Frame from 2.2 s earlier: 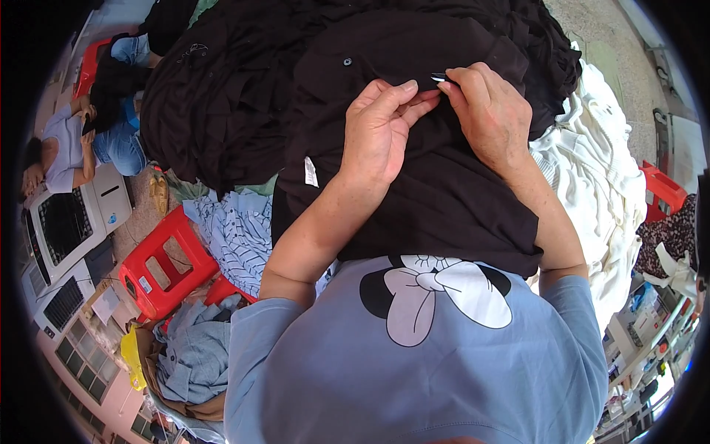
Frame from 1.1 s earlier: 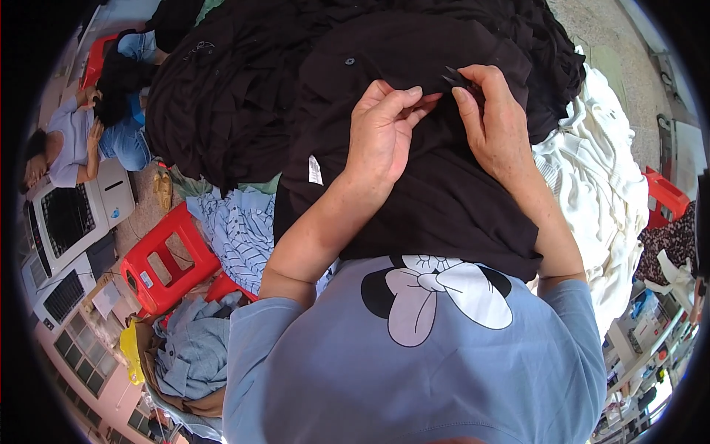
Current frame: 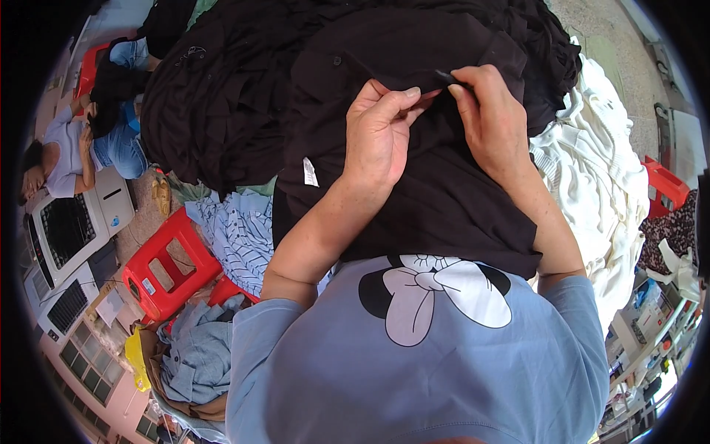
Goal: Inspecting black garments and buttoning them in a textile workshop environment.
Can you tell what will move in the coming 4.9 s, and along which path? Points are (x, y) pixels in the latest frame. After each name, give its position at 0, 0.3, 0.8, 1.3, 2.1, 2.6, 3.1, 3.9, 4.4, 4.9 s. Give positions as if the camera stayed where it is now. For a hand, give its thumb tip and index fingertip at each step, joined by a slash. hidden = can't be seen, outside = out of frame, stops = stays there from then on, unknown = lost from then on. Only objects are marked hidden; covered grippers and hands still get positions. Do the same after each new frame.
small black thread snips: (448, 79) (440, 110) (456, 104) (420, 80) (417, 76) (438, 67) (428, 78) (431, 79) (426, 97) (447, 71)
left hand: (410, 88)/(402, 89) (413, 78)/(404, 88) (379, 66)/(380, 87) (404, 91)/(415, 89) (409, 90)/(416, 84) (412, 88)/(418, 81) (414, 90)/(420, 83) (416, 91)/(422, 85) (390, 80)/(408, 82) (375, 83)/(395, 90)
right hand: (448, 92)/(457, 78) (448, 113)/(450, 103) (460, 111)/(460, 98) (424, 91)/(429, 74) (424, 89)/(431, 73) (433, 82)/(439, 67) (426, 84)/(432, 66) (421, 82)/(425, 65) (428, 102)/(426, 85) (439, 80)/(444, 60)

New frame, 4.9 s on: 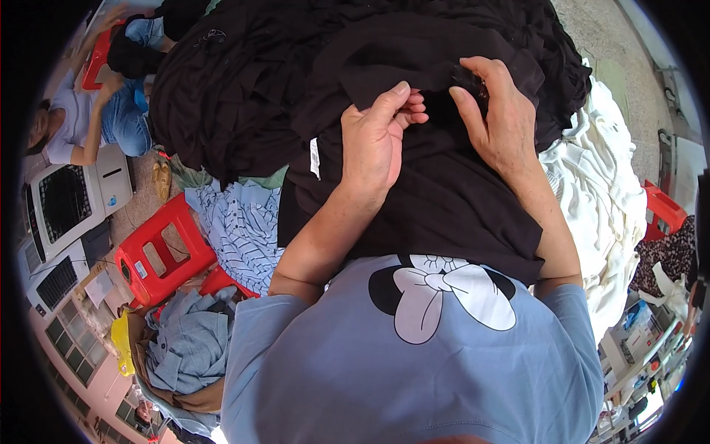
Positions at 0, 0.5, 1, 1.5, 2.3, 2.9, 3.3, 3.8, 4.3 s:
small black thread snips: (468, 80) (439, 84) (440, 83) (440, 85) (454, 81) (539, 64) (569, 54) hidden hidden
black buttoned garment with white tag: (427, 166) (428, 166) (430, 169) (430, 168) (431, 167) (442, 144) (438, 154) (406, 169) (423, 151)
left hand: (398, 84)/(416, 92) (414, 91)/(428, 93) (421, 94)/(430, 94) (420, 92)/(429, 92) (421, 94)/(429, 90) (386, 122)/(398, 123) (439, 60)/(449, 45) unknown
right hand: (459, 88)/(466, 69) (443, 95)/(448, 80) (446, 94)/(453, 83) (448, 94)/(453, 85) (451, 89)/(455, 75) (521, 60)/(536, 55) (537, 51)/(542, 41) (367, 59)/(311, 2) (602, 77)/(602, 51)

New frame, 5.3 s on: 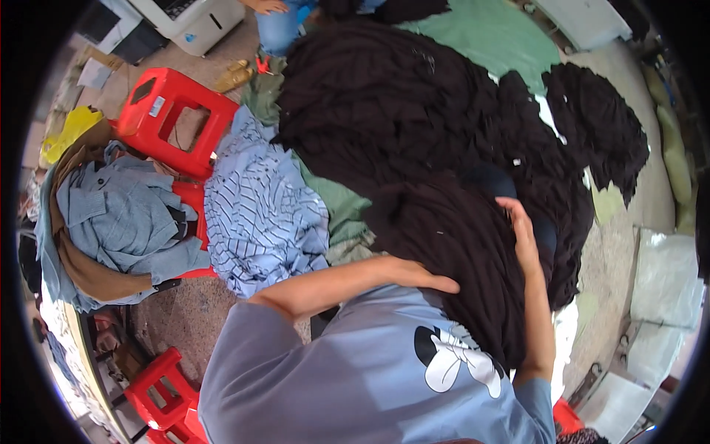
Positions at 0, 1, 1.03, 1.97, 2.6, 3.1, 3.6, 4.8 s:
small black thread snips: hidden (609, 313) (609, 314) hidden hidden hidden hidden (493, 228)
black buttoned garment with white tag: (455, 244) (465, 189) (458, 179) (427, 98) (415, 117) stops
black buttoned garment: hidden hidden hidden hidden (553, 262) (623, 275) (612, 226) (467, 227)
left hand: (458, 291)/(441, 274) (411, 138)/(439, 119) (351, 115)/(378, 93) (381, 80)/(407, 61) (324, 104)/(324, 74) (496, 152)/(510, 127) (577, 95)/(590, 78) (502, 169)/(501, 171)
right hand: (518, 217)/(499, 202) (608, 296)/(609, 286) (608, 296)/(608, 287) (552, 263)/(551, 257) (538, 255)/(555, 255) (669, 315)/(668, 314) unknown

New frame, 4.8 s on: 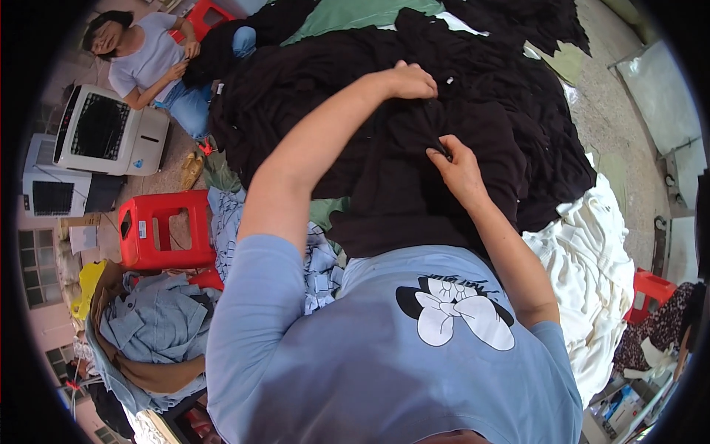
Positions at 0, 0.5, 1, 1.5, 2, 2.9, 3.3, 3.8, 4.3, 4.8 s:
small black thread snips: (446, 152) (474, 160) (505, 170) (537, 182) (463, 150) (478, 188) (483, 154) (475, 155) (468, 156) (468, 160)
black buttoned garment: (427, 166) (498, 144) (485, 109) (460, 170) (434, 161) (464, 147) (462, 139) (464, 141) (460, 143) (462, 147)
right hand: (429, 151)/(435, 147) (620, 39)/(615, 27) (648, 85)/(644, 60) (529, 178)/(524, 165) (449, 172)/(451, 161) (481, 184)/(474, 164) (482, 163)/(483, 145) (480, 160)/(483, 150) stops

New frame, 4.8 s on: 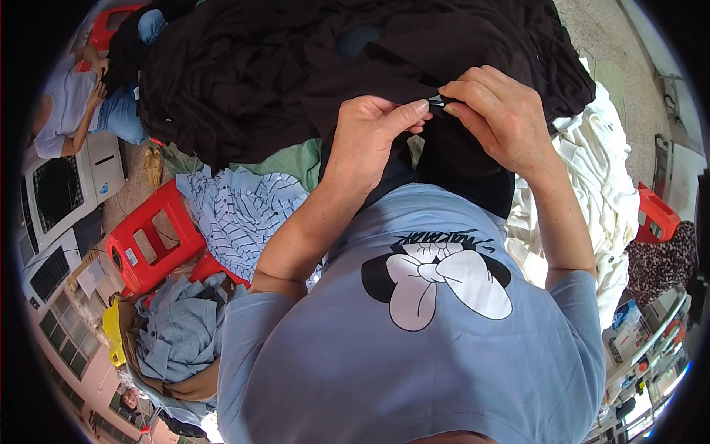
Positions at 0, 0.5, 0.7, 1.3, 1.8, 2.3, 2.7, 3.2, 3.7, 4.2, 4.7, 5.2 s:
small black thread snips: (438, 102) (447, 92) (447, 96) (443, 92) (470, 99) (469, 111) (486, 123) (472, 142) (469, 116) (451, 108) (462, 108) (464, 105)
left hand: (422, 103)/(426, 113) (417, 102)/(424, 112) (414, 95)/(428, 103) (421, 95)/(436, 101) (424, 99)/(436, 104) (427, 104)/(443, 106) (388, 89)/(403, 100) (379, 87)/(395, 101) (410, 108)/(430, 106) (415, 108)/(433, 105) stops
right hand: (454, 106)/(455, 92) (457, 104)/(460, 90) (453, 107)/(458, 90) (455, 101)/(455, 87) (447, 103)/(458, 82) (426, 104)/(432, 81) (478, 125)/(468, 107) (478, 129)/(464, 107) (460, 126)/(473, 103) (453, 116)/(465, 106) (464, 116)/(475, 108) (464, 114)/(475, 109)

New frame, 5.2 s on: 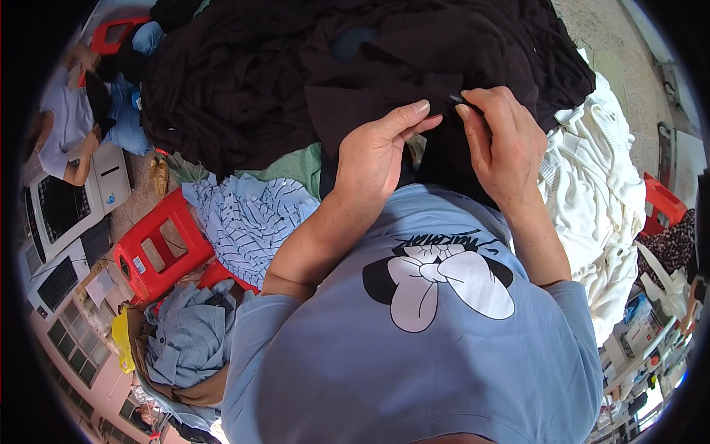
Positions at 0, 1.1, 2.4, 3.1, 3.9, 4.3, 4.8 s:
small black thread snips: (459, 100) (498, 66) (431, 76) (483, 58) (401, 100) (446, 52) (508, 31)
black buttoned garment: (427, 87) (433, 58) (424, 56) (418, 71) (404, 71) (398, 79) (420, 81)
left hand: (412, 107)/(426, 104) (378, 73)/(398, 77) (405, 82)/(415, 76) (328, 120)/(352, 103) (338, 118)/(369, 104) (334, 126)/(359, 110) (318, 138)/(329, 123)
right hand: (460, 108)/(470, 102) (485, 63)/(474, 49) (438, 87)/(444, 72) (462, 59)/(471, 40) (404, 114)/(406, 95) (441, 63)/(447, 44) (494, 26)/(494, 20)

